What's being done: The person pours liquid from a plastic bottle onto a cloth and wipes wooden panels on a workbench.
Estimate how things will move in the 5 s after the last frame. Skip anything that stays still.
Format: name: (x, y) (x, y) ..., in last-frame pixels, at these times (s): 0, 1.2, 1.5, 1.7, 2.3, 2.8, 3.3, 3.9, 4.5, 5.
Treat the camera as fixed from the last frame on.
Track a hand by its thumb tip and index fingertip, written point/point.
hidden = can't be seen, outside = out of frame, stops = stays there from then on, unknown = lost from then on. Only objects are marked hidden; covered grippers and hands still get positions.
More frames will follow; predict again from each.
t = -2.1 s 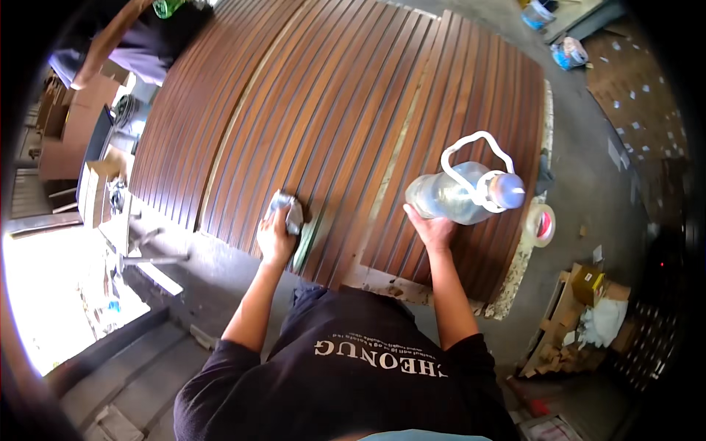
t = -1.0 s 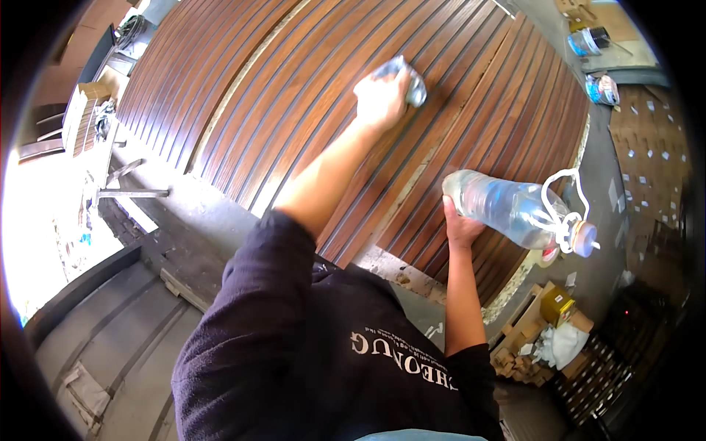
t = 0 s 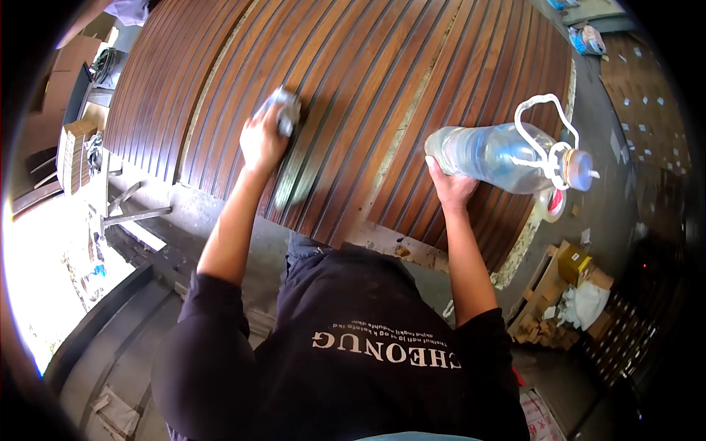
gray folded cloth: (282, 110) (314, 173) (375, 67) (338, 176) (366, 129) (403, 79) (404, 75) (284, 262) (273, 158) (325, 169)
clear plastic bottle with white handle: (502, 157) (505, 163) (511, 153) (504, 149) (481, 143) (457, 177) (487, 149) (502, 139) (469, 175) (421, 198)
left hand: (277, 128)/(280, 105) (314, 188)/(316, 174) (373, 77)/(374, 62) (333, 189)/(337, 172) (356, 145)/(364, 125) (395, 91)/(405, 74) (401, 84)/(406, 75) (283, 259)/(283, 250) (248, 161)/(257, 137) (308, 159)/(326, 145)
right hand: (426, 160)/(464, 138) (424, 161)/(461, 140) (429, 157)/(466, 136) (421, 157)/(460, 136) (419, 156)/(458, 137) (409, 169)/(432, 152) (410, 160)/(453, 136) (444, 158)/(516, 131) (453, 198)/(483, 143) (435, 228)/(437, 180)

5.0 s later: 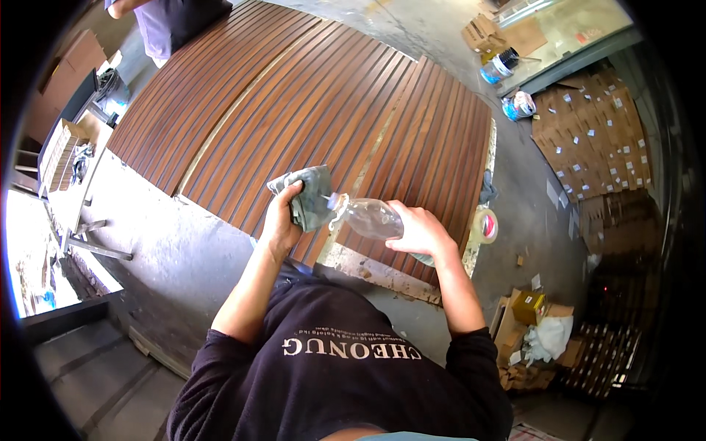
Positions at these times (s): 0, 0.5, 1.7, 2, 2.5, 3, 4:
gray folded cloth: (308, 194) (295, 205) (298, 223) (320, 221) (319, 214) (305, 240) (330, 213)
clear plastic bottle with white handle: (377, 222) (366, 224) (444, 178) (452, 192) (450, 191) (451, 189) (442, 194)
left hand: (298, 183)/(310, 178) (278, 193)/(292, 188) (296, 246)/(296, 222) (309, 230)/(317, 216) (312, 222)/(320, 207) (300, 259)/(303, 236) (334, 219)/(328, 203)
right hand: (391, 244)/(389, 207) (381, 245)/(376, 210) (425, 183)/(451, 165) (422, 197)/(443, 184) (398, 207)/(431, 197) (398, 204)/(432, 197) (354, 189)/(363, 173)

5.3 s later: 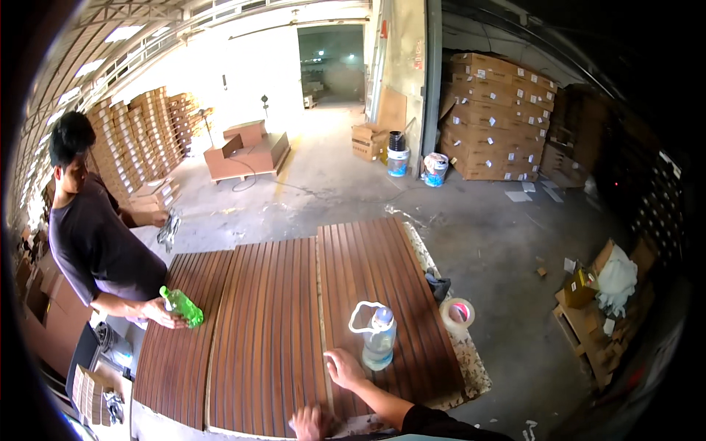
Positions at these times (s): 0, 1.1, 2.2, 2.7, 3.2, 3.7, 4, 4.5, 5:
gray folded cloth: (327, 420) (304, 408) (308, 416) (315, 405) (313, 407) (313, 354) (319, 358) stops
left hand: (330, 419)/(317, 410) (310, 422)/(303, 408) (319, 418)/(310, 413) (325, 412)/(311, 404) (312, 404)/(307, 405) (311, 349)/(307, 348) (313, 355)/(310, 355) stops

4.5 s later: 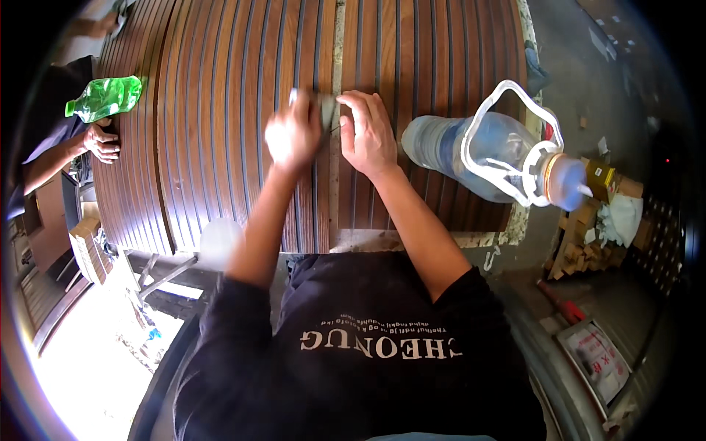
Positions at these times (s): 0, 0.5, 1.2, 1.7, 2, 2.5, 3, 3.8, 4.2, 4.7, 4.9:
gray folded cloth: (320, 110) (320, 118) (311, 192) (270, 225) (306, 209) (302, 207) (195, 217) (233, 232) (232, 244) (219, 239) (219, 234)
slatted wooden panel: (245, 105) (245, 105) (245, 105) (245, 105) (245, 105) (245, 105) (245, 105) (245, 137) (257, 92) stops
left hand: (313, 105)/(307, 104) (311, 116)/(306, 111) (308, 191)/(306, 195) (262, 225)/(261, 222) (292, 217)/(292, 219) (293, 215)/(290, 215) (177, 214)/(178, 216) (223, 232)/(221, 235) (218, 243)/(203, 242) (209, 233)/(201, 227) (210, 231)/(204, 223)
right hand: (345, 119)/(342, 100) (346, 121)/(342, 101) (344, 119)/(340, 100) (343, 112)/(341, 92) (325, 128)/(329, 87) unknown

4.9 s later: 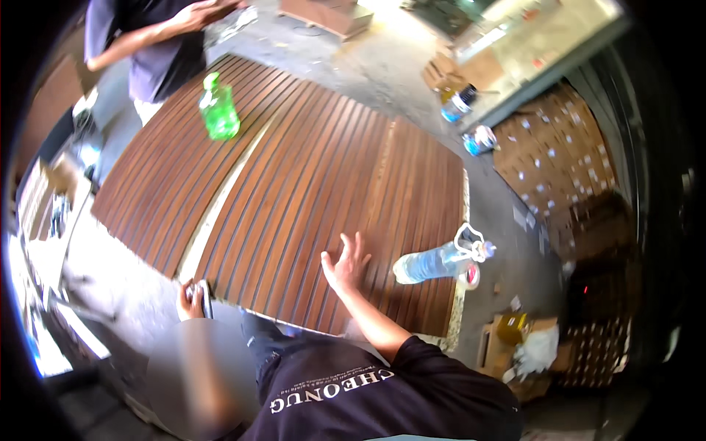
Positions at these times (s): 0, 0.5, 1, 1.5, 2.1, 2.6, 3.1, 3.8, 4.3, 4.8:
gray folded cloth: (203, 298) (199, 301) (182, 309) (193, 306) (195, 341) (250, 330) (248, 321) (213, 312) (219, 308) (212, 303)
slatted wooden panel: (300, 204) (300, 204) (306, 214) (289, 199) (299, 232) (294, 224) stops
left hand: (197, 289)/(192, 279) (200, 289)/(195, 275) (191, 303)/(188, 270) (201, 304)/(191, 275) (188, 329)/(178, 322) (252, 326)/(238, 324) (243, 319)/(232, 318) (204, 310)/(201, 308) stops
right hand: (323, 252)/(345, 234) (311, 256)/(335, 245) (303, 311)/(342, 310) (308, 325)/(336, 315) (297, 303)/(302, 281) (241, 292)/(235, 266) (239, 296)/(233, 271) (238, 305)/(226, 278) stops

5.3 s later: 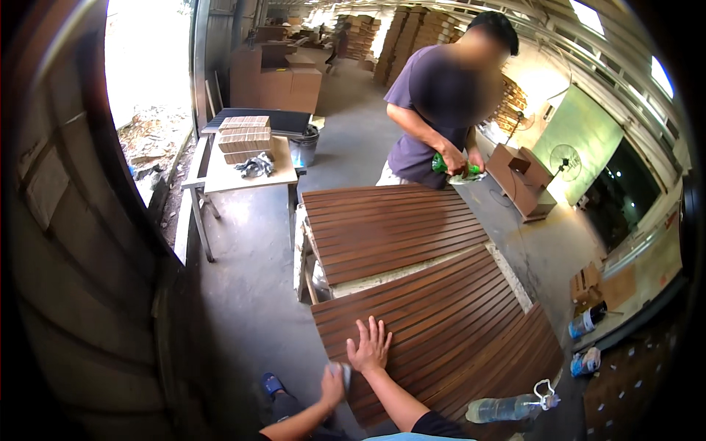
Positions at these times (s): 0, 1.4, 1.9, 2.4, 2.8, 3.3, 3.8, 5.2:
gray folded cloth: (342, 376) (346, 398) (347, 399) (348, 399) (319, 330) (332, 392) (325, 391) (295, 309)
left hand: (338, 365)/(337, 365) (346, 390)/(345, 388) (348, 390)/(347, 388) (349, 390)/(347, 389) (314, 313)/(320, 317) (333, 381)/(334, 383) (325, 374)/(326, 377) (287, 289)/(297, 296)

